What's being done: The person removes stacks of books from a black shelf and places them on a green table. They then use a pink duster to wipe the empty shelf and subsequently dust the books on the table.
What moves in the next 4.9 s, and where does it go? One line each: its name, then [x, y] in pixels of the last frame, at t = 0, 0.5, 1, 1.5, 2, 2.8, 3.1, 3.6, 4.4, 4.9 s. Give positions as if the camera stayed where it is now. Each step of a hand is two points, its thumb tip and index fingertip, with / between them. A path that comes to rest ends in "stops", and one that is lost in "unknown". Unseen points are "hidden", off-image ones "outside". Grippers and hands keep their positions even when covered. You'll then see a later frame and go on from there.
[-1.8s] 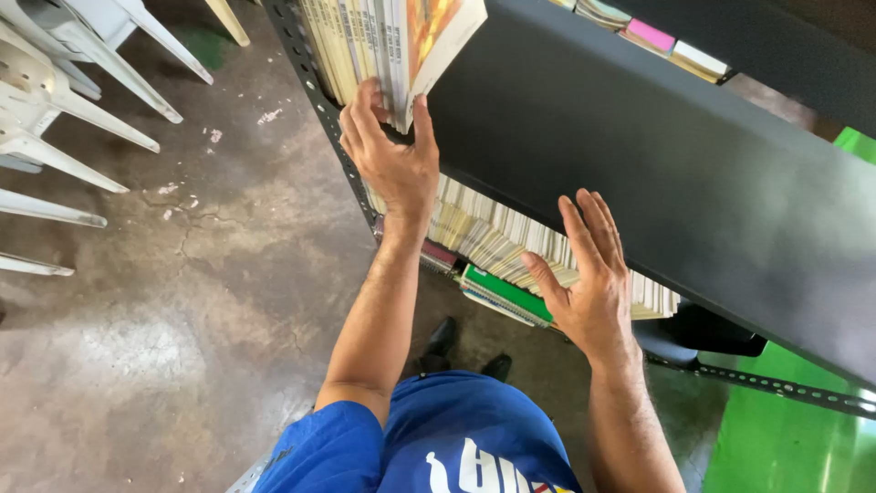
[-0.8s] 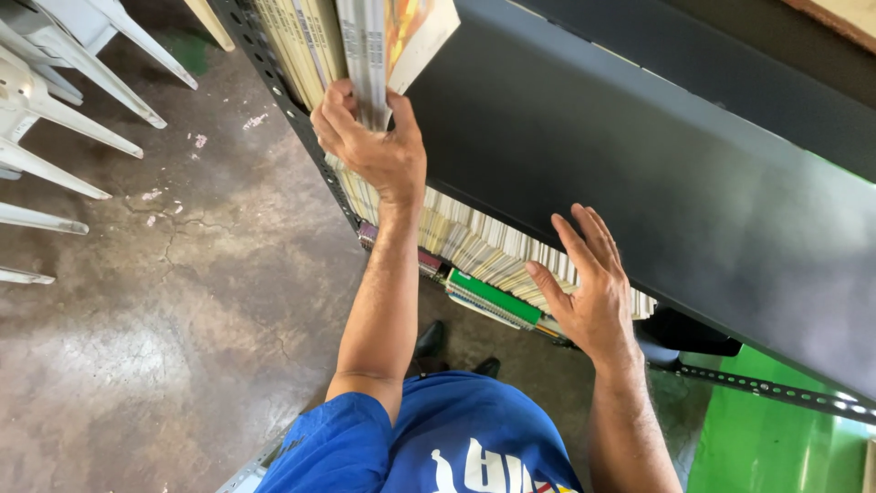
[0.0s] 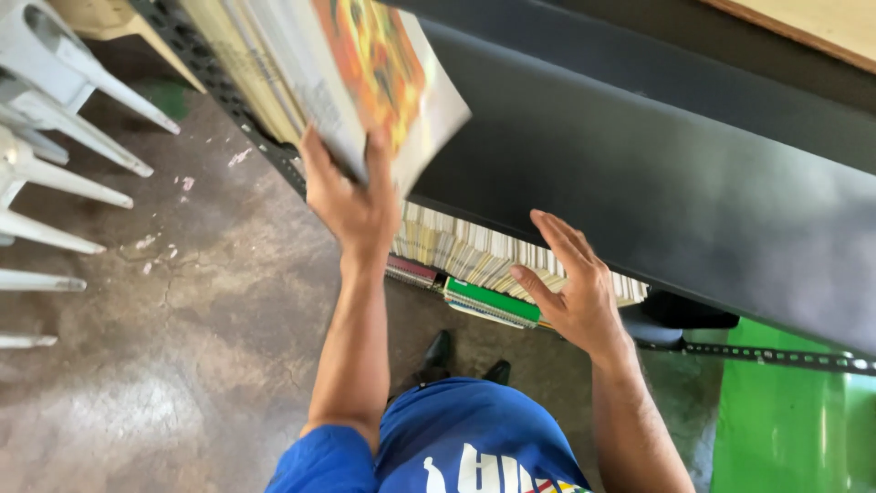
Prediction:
bundle of grey 1c books with orange cover picture: [370, 75] [570, 214] [747, 333] outside outside outside outside outside stops
left hand: [381, 135]/[333, 116] [470, 268]/[471, 240] [598, 305]/[599, 307] outside outside outside outside outside outside [785, 395]/[797, 349]
right hand: [510, 270]/[533, 216] [623, 292]/[608, 268] [714, 402]/[720, 400] outside outside outside outside outside outside [868, 442]/outside

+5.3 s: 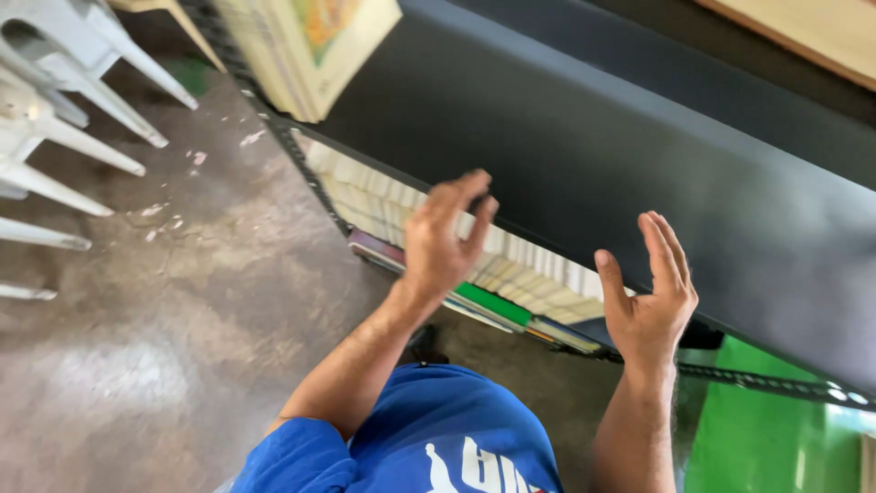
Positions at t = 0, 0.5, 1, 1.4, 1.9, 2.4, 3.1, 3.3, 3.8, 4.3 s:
bundle of cream 1b books with yellow and teal cover picture: [326, 38] [327, 53] [330, 51] [342, 39] [408, 97] [605, 254] outside outside outside outside
left hand: [492, 203]/[487, 177] [320, 110]/[275, 95] [334, 97]/[290, 83] [355, 86]/[298, 64] [379, 165]/[359, 133] [517, 276]/[526, 239] outside outside outside outside
right hand: [599, 250]/[644, 220] [473, 222]/[500, 179] [466, 222]/[489, 181] [468, 227]/[489, 193] [540, 220]/[563, 178] [651, 322]/[650, 301] outside outside outside outside

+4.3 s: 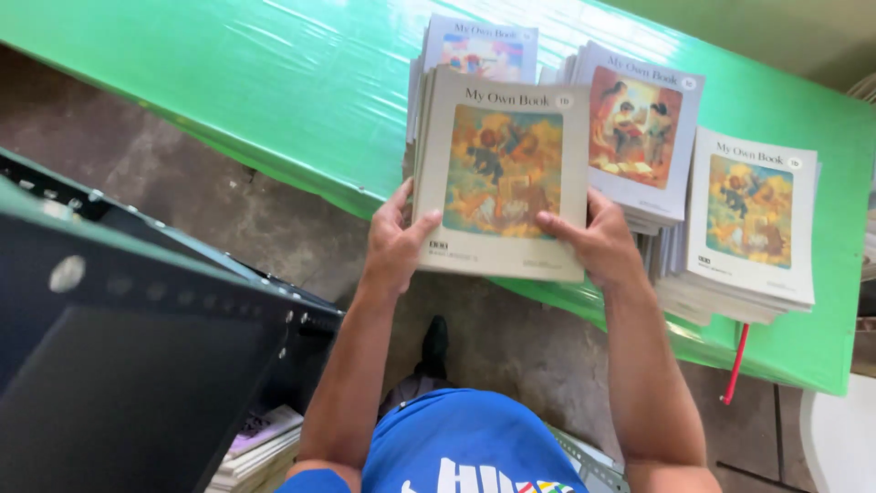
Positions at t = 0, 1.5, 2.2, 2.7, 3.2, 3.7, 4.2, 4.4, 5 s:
bundle of cream 1b books with yellow and teal cover picture: [504, 175] [588, 52] stops
left hand: [435, 213]/[415, 177] [370, 323]/[323, 280] outside outside outside outside outside outside outside
right hand: [529, 223]/[547, 202] [424, 323]/[434, 267] outside outside outside outside outside outside outside

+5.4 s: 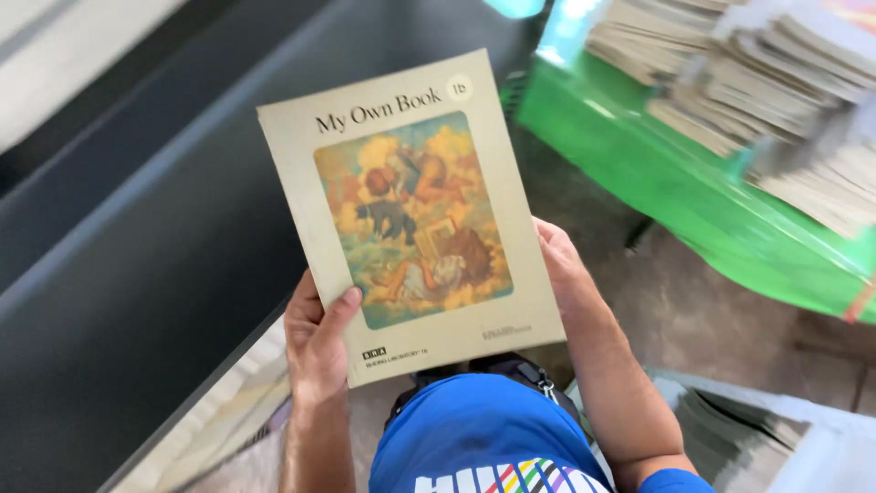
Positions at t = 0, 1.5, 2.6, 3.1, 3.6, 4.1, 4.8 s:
bundle of cream 1b books with yellow and teal cover picture: [413, 219] outside outside stops
left hand: [351, 292]/[346, 272] outside [819, 10]/outside [622, 128]/[625, 53] [349, 332]/[312, 303] outside outside
right hand: [532, 228]/[504, 230] outside outside [822, 113]/[868, 53] [532, 204]/[529, 144] [286, 406]/[224, 365] [247, 466]/[186, 431]

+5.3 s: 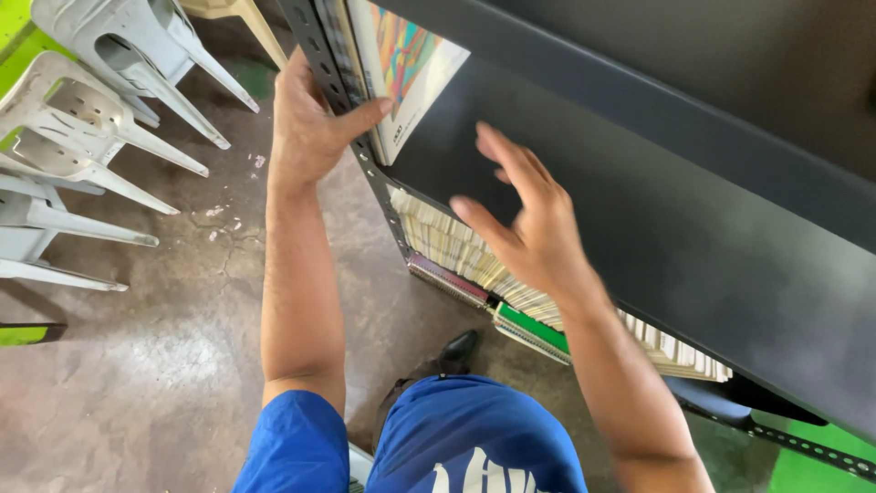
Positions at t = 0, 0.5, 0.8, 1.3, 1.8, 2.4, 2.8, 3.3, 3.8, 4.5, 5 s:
bundle of 1a books with pink and blue cover picture: [404, 68] [438, 95] [499, 116] [605, 207] [764, 305] outside outside outside outside outside outside
left hand: [390, 108]/[357, 55] [400, 143]/[400, 78] [406, 147]/[390, 40] [512, 216]/[522, 150] [625, 277]/[680, 267] outside outside outside outside outside outside
right hand: [457, 208]/[481, 132] [394, 114]/[454, 49] [441, 116]/[486, 72] [589, 215]/[637, 200] [666, 344]/[655, 336] outside outside outside outside outside outside

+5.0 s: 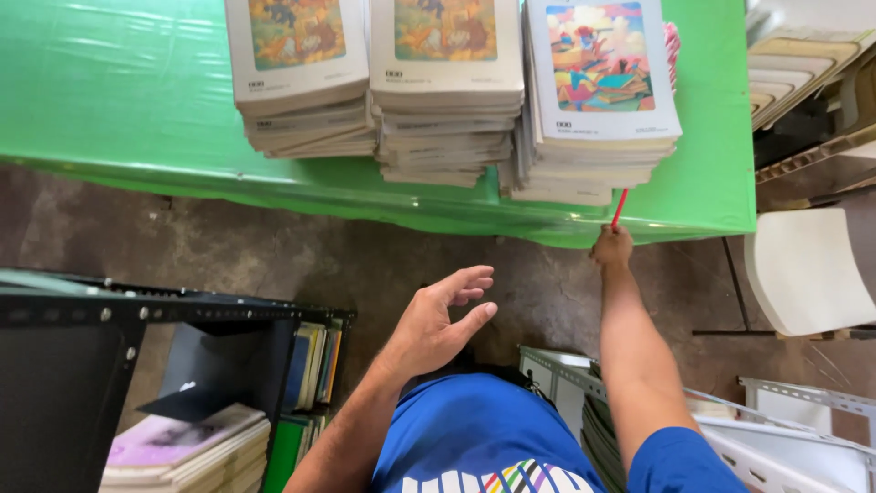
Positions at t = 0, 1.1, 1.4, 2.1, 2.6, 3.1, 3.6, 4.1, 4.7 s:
pink fluffy duster with red handle: [660, 96] [190, 413] outside [43, 400] [7, 409] [14, 287] outside outside outside
left hand: [493, 309]/[492, 271] outside outside outside outside outside outside outside outside
right hand: [596, 227]/[596, 231] [379, 389]/[391, 398] outside [95, 492]/[61, 485] [30, 480]/outside [134, 380]/[105, 364] [53, 357]/[33, 353] [11, 361]/outside [65, 426]/[32, 417]

